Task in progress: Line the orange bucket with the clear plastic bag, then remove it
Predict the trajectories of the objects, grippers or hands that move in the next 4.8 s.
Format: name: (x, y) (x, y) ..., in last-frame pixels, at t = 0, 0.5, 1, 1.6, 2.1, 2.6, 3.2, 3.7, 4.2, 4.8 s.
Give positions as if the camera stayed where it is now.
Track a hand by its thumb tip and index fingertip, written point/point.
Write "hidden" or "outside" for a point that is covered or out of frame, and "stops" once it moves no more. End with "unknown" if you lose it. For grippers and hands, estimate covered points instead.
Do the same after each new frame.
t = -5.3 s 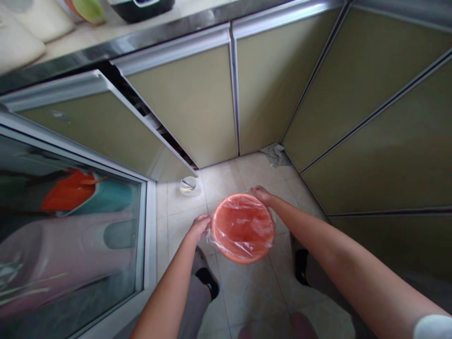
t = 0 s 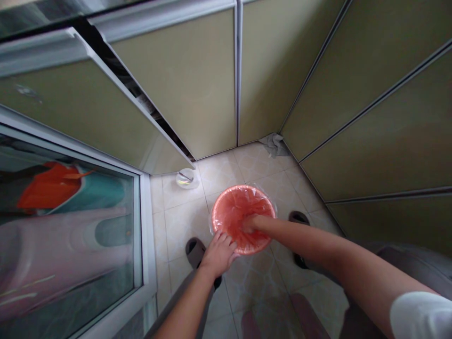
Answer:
clear plastic bag: (244, 219) (242, 215) (241, 216) (248, 234) (248, 234) (248, 234) (246, 228) (251, 244) (257, 258) hidden
left hand: (239, 254)/(235, 247) (239, 250)/(234, 245) (230, 253)/(231, 250) outside/(202, 269) (205, 227)/(156, 196) (210, 230)/(210, 229) (215, 231)/(212, 232) (211, 219)/(213, 223) (203, 214)/(203, 211) outside/(201, 305)

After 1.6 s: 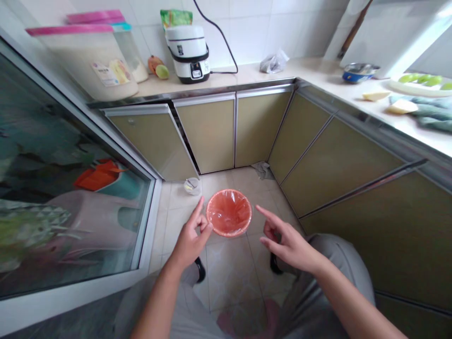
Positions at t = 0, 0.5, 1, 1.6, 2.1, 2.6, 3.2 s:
clear plastic bag: (229, 213) (229, 213) (229, 213) (228, 209) (227, 208) (227, 202) (235, 217)
left hand: (210, 226)/(202, 200) (205, 195)/(184, 175) (204, 219)/(205, 220) (208, 222)/(205, 223) (207, 209)/(207, 212) (203, 199)/(203, 200) (198, 217)/(199, 217)
right hand: (264, 242)/(257, 210) (254, 187)/(254, 164) (259, 208)/(259, 211) (252, 205)/(252, 205) (246, 195)/(246, 194) (256, 189)/(255, 191) (272, 218)/(272, 215)

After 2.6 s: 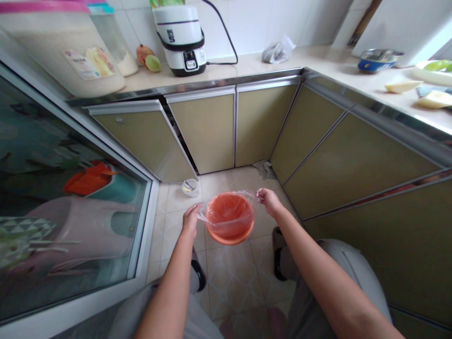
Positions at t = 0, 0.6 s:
clear plastic bag: (228, 213) (242, 264)
left hand: (201, 205)/(201, 205) (195, 234)/(196, 232)
right hand: (260, 193)/(258, 196) (282, 235)/(280, 229)

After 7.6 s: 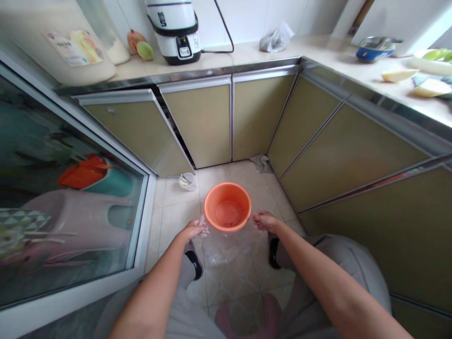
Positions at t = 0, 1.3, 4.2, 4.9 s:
clear plastic bag: (227, 243) (237, 245) (224, 196) (225, 201)
left hand: (210, 230)/(207, 226) (216, 228)/(206, 236) (203, 198)/(209, 197) (204, 219)/(212, 192)
right hand: (252, 219)/(255, 219) (266, 213)/(264, 217) (228, 206)/(226, 201) (246, 210)/(237, 185)

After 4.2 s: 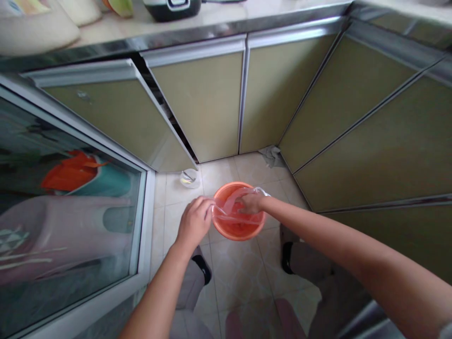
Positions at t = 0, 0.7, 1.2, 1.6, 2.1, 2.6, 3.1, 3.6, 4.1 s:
left hand: (210, 209)/(217, 206) (210, 226)/(218, 193) (208, 223)/(214, 195) (215, 216)/(216, 210) (219, 235)/(220, 237) (221, 246)/(226, 247) (226, 236)/(227, 228) (224, 220)/(227, 214) (225, 226)/(226, 216)
right hand: (239, 212)/(235, 205) (259, 214)/(247, 185) (257, 210)/(245, 186) (262, 205)/(255, 197) (268, 224)/(267, 226) (269, 229)/(266, 232) (257, 226)/(255, 222) (254, 218)/(250, 212) (256, 219)/(253, 214)

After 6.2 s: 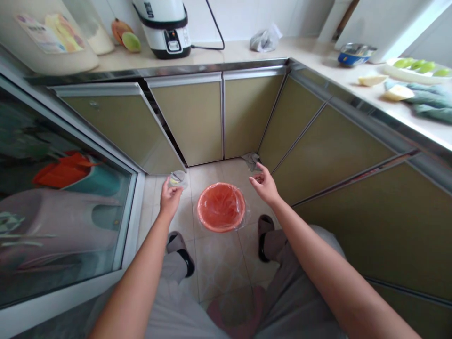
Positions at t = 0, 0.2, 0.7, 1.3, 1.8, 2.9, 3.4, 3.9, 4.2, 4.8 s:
clear plastic bag: (222, 208) (222, 208) (220, 208) (222, 206) (222, 187) (231, 274) (230, 260) (224, 254) (224, 253) (222, 245)
left hand: (184, 189)/(170, 179) (191, 209)/(188, 206) (197, 207)/(195, 211) (192, 182)/(194, 187) (177, 175)/(180, 181) (176, 259)/(177, 249) (199, 234)/(194, 237) (190, 223)/(187, 225) (191, 227)/(188, 228) (185, 214)/(182, 219)
right hand: (250, 181)/(256, 165) (253, 200)/(252, 199) (248, 206)/(246, 208) (245, 177)/(245, 183) (258, 168)/(259, 175) (276, 239)/(275, 246) (261, 220)/(262, 222) (258, 215)/(259, 217) (255, 216)/(258, 217) (256, 209)/(258, 213)

